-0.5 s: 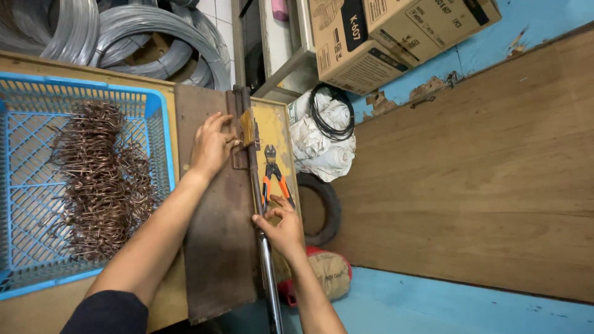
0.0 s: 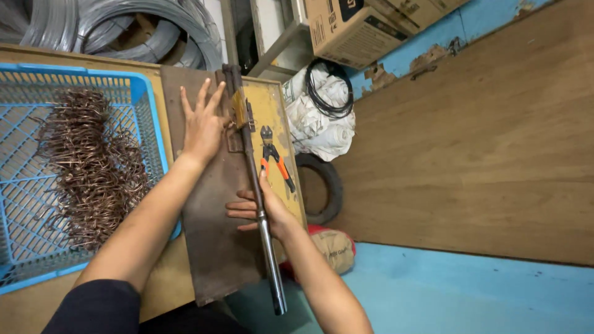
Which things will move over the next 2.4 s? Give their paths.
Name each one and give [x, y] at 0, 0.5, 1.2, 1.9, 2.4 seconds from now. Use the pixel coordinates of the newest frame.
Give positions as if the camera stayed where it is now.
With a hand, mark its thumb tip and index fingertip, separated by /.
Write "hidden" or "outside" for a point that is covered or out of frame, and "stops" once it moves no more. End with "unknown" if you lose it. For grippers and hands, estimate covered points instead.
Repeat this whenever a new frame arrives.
long metal lever of bending tool: [261, 213] [260, 213] [253, 202] [252, 203] [254, 207]
right hand: [264, 170]/[238, 195] [260, 173]/[255, 208] [251, 172]/[236, 214] [250, 173]/[237, 212] [240, 173]/[239, 203]

